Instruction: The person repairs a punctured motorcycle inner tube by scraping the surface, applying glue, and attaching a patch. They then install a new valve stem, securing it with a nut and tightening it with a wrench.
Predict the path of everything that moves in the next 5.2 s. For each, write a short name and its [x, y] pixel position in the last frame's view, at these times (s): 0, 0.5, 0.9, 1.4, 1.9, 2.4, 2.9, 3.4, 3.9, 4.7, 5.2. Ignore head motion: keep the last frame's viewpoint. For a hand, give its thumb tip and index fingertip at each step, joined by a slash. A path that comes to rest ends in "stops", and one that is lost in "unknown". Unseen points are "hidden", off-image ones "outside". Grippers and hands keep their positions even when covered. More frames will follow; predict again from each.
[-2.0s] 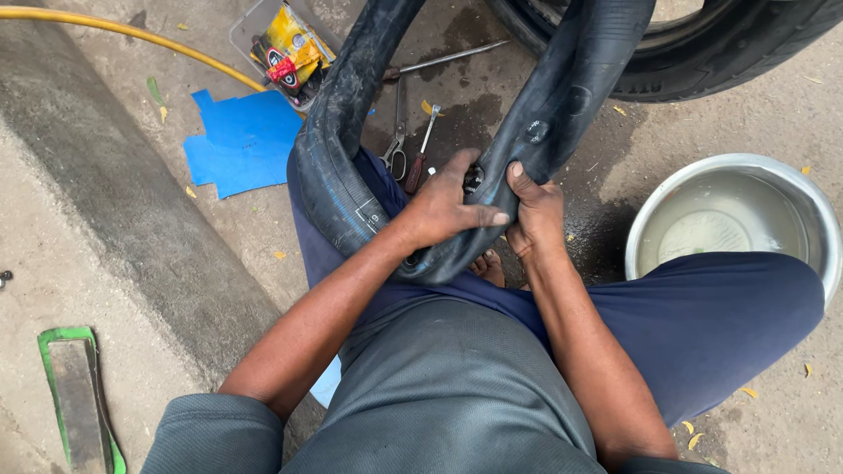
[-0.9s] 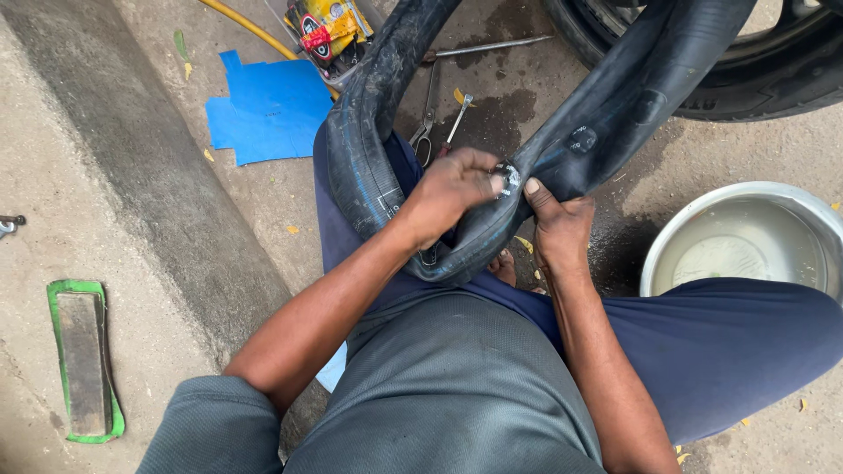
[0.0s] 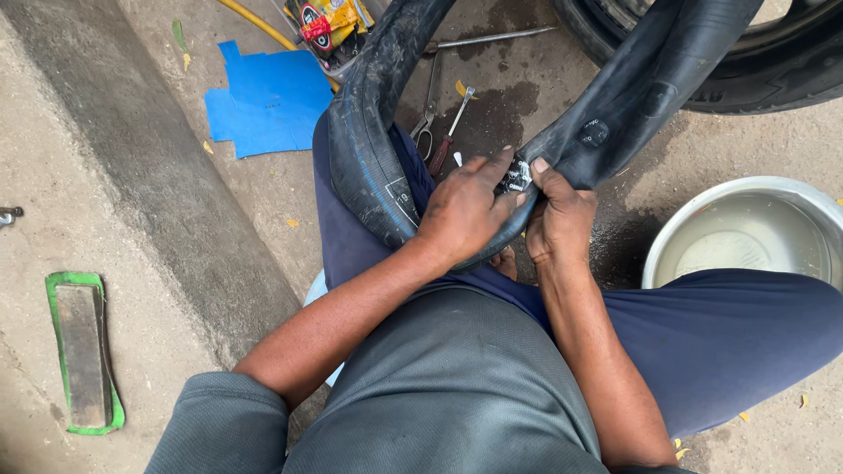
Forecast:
black rubber inner tube: [560, 151] [557, 149] [566, 144] [562, 147] [567, 143] [565, 147] [567, 150] [572, 155] [500, 149] [564, 97] [584, 101]
left hand: [520, 197]/[504, 147] [509, 190]/[503, 141] [523, 196]/[508, 136] [518, 191]/[507, 146] [517, 195]/[515, 149] [520, 197]/[514, 146] [520, 201]/[511, 147] [521, 198]/[533, 193] [482, 191]/[481, 171] [544, 162]/[541, 139] outside
right hand: [539, 164]/[543, 156] [529, 182]/[522, 161] [541, 174]/[528, 169] [530, 182]/[532, 165] [530, 185]/[538, 166] [521, 184]/[514, 174] [533, 167]/[523, 165] [572, 172]/[573, 170] [498, 215]/[487, 210] [559, 120]/[534, 126] [579, 134]/[556, 126]

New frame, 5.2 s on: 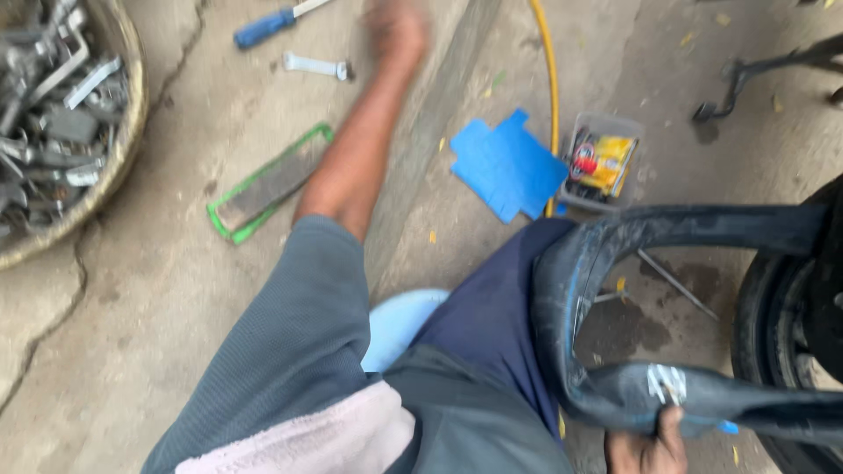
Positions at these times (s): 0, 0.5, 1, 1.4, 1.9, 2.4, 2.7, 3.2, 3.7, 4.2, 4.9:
black rubber inner tube: [705, 395] [716, 421] [741, 428] [735, 433] [728, 427] [723, 426] [732, 428] [723, 419] [707, 411] [690, 400] [704, 368]
oval metal valve plate: hidden hidden [705, 426] [686, 422] [674, 412] [669, 415] [675, 413] [668, 407] [658, 390] [649, 389] [656, 362]
left hand: [416, 16]/outside outside [718, 420]/[712, 414] [695, 416]/[690, 413] [667, 396]/[688, 399] [668, 400]/[686, 400] [668, 402]/[691, 401] [663, 399]/[666, 398] [653, 381]/[658, 373] [647, 379]/[643, 390] [656, 356]/[651, 366]
right hand: [680, 411]/[663, 386] [668, 436]/[669, 411] [687, 434]/[692, 409] [701, 459]/[698, 419] [690, 437]/[692, 409] [679, 422]/[687, 407] [688, 430]/[692, 410] [679, 419]/[679, 400] [667, 404]/[672, 394] [680, 440]/[679, 457] [652, 387]/[672, 374]

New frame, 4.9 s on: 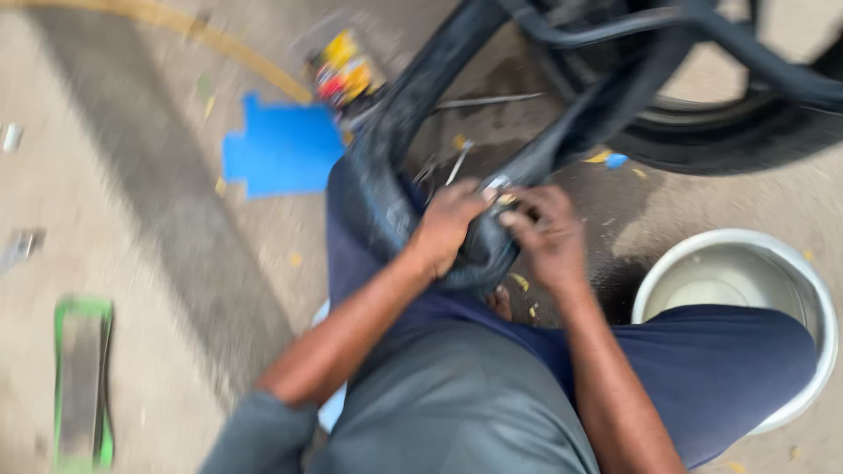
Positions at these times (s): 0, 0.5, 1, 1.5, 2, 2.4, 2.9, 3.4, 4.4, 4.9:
black rubber inner tube: [527, 165] [459, 216] [400, 56] [410, 36] [378, 65] [519, 215] [569, 218] [558, 199] [574, 196] [577, 198]
oval metal valve plate: [499, 192] hidden hidden hidden hidden hidden [526, 223] [536, 237] [546, 232] [554, 237]
small silver washer: [12, 137] [12, 137] [12, 137] [39, 112] [209, 170] [361, 222] [573, 294] [559, 244] [563, 242] hidden
small brass nut: outside outside outside outside [191, 183] [358, 227] [583, 285] [562, 256] [543, 283] [540, 287]
left hand: [493, 190]/[502, 197] [445, 264]/[450, 201] [449, 233]/[461, 198] [455, 223]/[457, 184] [457, 244]/[456, 196] [438, 242]/[425, 213] [528, 249]/[537, 253] [544, 261]/[525, 236] [554, 260]/[535, 234] [550, 258]/[536, 234]
right hand: [508, 217]/[511, 193] [362, 178]/[356, 151] [56, 131]/[45, 115] [57, 110]/[47, 103] [109, 137]/[135, 127] [568, 269]/[571, 259] [584, 289]/[592, 284] [559, 241]/[571, 243] [534, 282]/[550, 283] [543, 286]/[556, 285]

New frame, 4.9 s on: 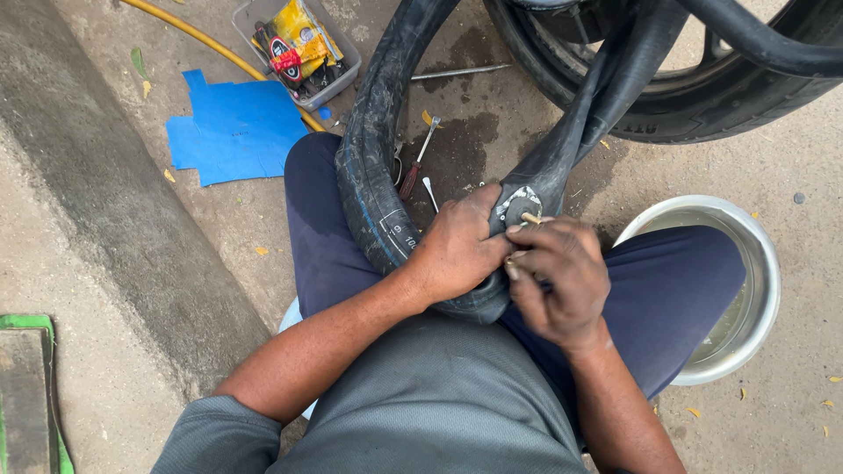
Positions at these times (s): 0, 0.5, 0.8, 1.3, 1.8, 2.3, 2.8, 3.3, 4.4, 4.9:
black rubber inner tube: [543, 171] [541, 178] [569, 191] [530, 177] [522, 175] [519, 181] [542, 184] [548, 182] [549, 180] [534, 175]
oval metal valve plate: [522, 212] [521, 221] [568, 249] [512, 231] [500, 223] [492, 218] [525, 225] [530, 220] hidden hidden
small silver washer: hidden hidden hidden hidden hidden hidden hidden [550, 234] [531, 221] [520, 223]
small brass nut: [510, 265] hidden hidden hidden hidden hidden hidden hidden [595, 273] [545, 225]
left hand: [519, 233]/[504, 210] [523, 243]/[512, 226] [557, 278]/[542, 244] [504, 260]/[487, 224] [492, 256]/[468, 237] [486, 251]/[478, 214] [521, 254]/[508, 209] [526, 241]/[506, 222] [530, 232]/[553, 204] [521, 232]/[532, 208]
right hand: [513, 263]/[526, 261] [607, 205]/[611, 209] [658, 202]/[656, 195] [427, 122]/[422, 107] [412, 126]/[423, 115] [410, 135]/[421, 125] [607, 179]/[601, 169] [545, 235]/[551, 215] [594, 273]/[585, 253] [538, 231]/[547, 215]

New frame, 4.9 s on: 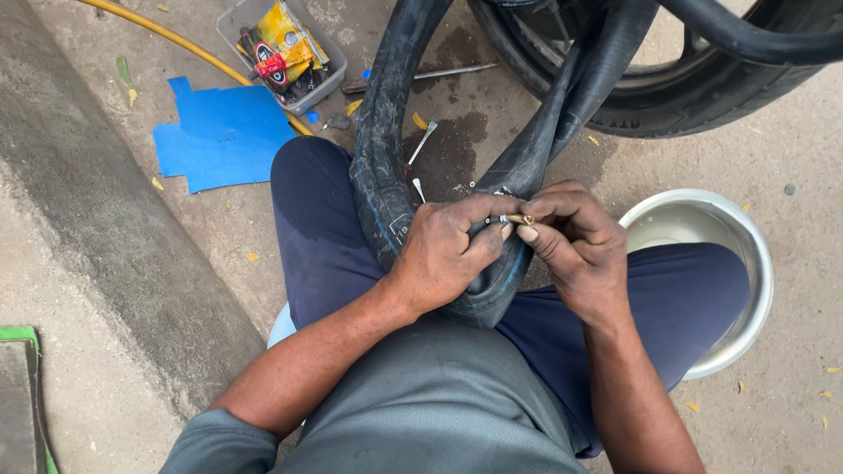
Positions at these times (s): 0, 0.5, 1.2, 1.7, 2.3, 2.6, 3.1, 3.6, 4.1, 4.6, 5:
black rubber inner tube: [516, 171] [518, 171] [516, 169] [529, 162] [537, 162] [540, 166] [560, 176] [385, 162] [391, 165] [387, 172] [416, 190]
oval metal valve plate: hidden hidden hidden [514, 221] [527, 224] [532, 230] hidden hidden hidden hidden [525, 165]
small silver washer: [503, 219] [506, 218] [507, 217] [518, 224] [531, 226] [536, 233] hidden hidden hidden hidden [529, 167]
small brass nut: [528, 220] [531, 220] [531, 218] [535, 234] [544, 235] [547, 241] hidden hidden hidden hidden hidden
left hand: [505, 228]/[516, 204] [499, 232]/[513, 209] [506, 228]/[521, 202] [511, 240]/[501, 168] [524, 242]/[521, 167] [519, 249]/[533, 175] [555, 256]/[576, 198] [559, 228]/[563, 190] [553, 208]/[551, 170] [559, 218]/[558, 177] [287, 152]/[263, 137]
right hand: [523, 227]/[531, 210] [524, 227]/[534, 212] [526, 229]/[540, 213] [516, 283]/[556, 235] [541, 295]/[565, 249] [560, 253]/[572, 225] [576, 260]/[591, 238] [535, 174]/[527, 174] [536, 168]/[522, 164] [550, 188]/[535, 174] [526, 170]/[512, 152]

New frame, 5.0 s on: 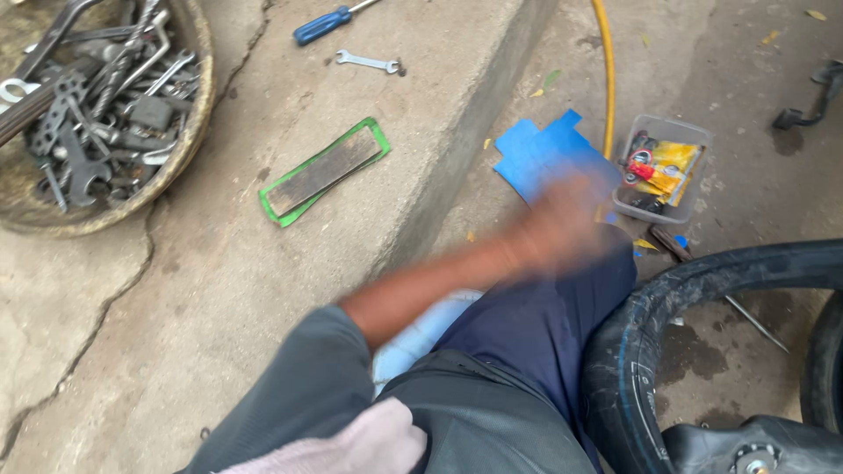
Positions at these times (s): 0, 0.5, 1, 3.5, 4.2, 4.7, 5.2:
black rubber inner tube: [632, 355] [623, 376] [759, 466] [681, 308] outside outside outside
silver open-ended wrench: [367, 62] [367, 62] [367, 62] [377, 65] outside outside outside
oval metal valve plate: [755, 462] [738, 455] outside hidden hidden outside outside
small silver washer: [757, 467] [740, 459] outside hidden hidden outside outside
dark old valve stem: [400, 67] [405, 60] [639, 141] hidden hidden hidden hidden
left hand: [592, 233]/[588, 209] [414, 55]/[409, 50] [646, 159]/[644, 142] [379, 63]/[381, 56] outside [732, 435]/outside outside
right hand: [754, 468]/[753, 439] [741, 459]/[747, 427] outside [822, 441]/[823, 408] outside outside outside

